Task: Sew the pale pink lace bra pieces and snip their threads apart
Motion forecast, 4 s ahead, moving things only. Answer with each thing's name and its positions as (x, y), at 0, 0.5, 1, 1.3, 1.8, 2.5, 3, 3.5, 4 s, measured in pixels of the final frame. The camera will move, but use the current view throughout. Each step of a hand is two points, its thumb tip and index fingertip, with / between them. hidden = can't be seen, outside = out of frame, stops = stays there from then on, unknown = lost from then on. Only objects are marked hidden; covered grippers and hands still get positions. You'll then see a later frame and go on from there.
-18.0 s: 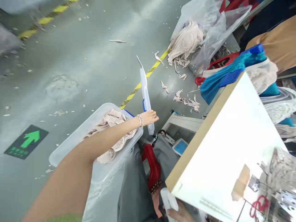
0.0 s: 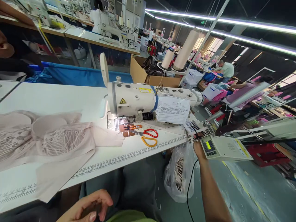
scissors with red and yellow handles: (146, 136) (146, 136) (163, 138) (170, 137) stops
orange thread snips: (132, 127) (132, 127) (132, 127) (132, 127) (159, 136) (163, 136) stops
pale pink bra piece with lace cups: (39, 143) (39, 143) (39, 143) (39, 143) (39, 143) (38, 148) (43, 169) (107, 163) (102, 162)
pale pink bra piece with smooth cups: (52, 119) (52, 119) (52, 119) (52, 119) (52, 119) (52, 119) (52, 119) (17, 109) (18, 109)

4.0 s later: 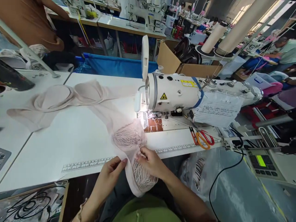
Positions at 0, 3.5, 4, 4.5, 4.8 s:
pale pink bra piece with lace cups: (134, 153) (139, 143) (152, 148) (155, 142) (153, 144)
right hand: (135, 155)/(141, 159) (143, 142)/(145, 143) (154, 145)/(157, 150) (152, 120)/(154, 123) (152, 122)/(153, 126)

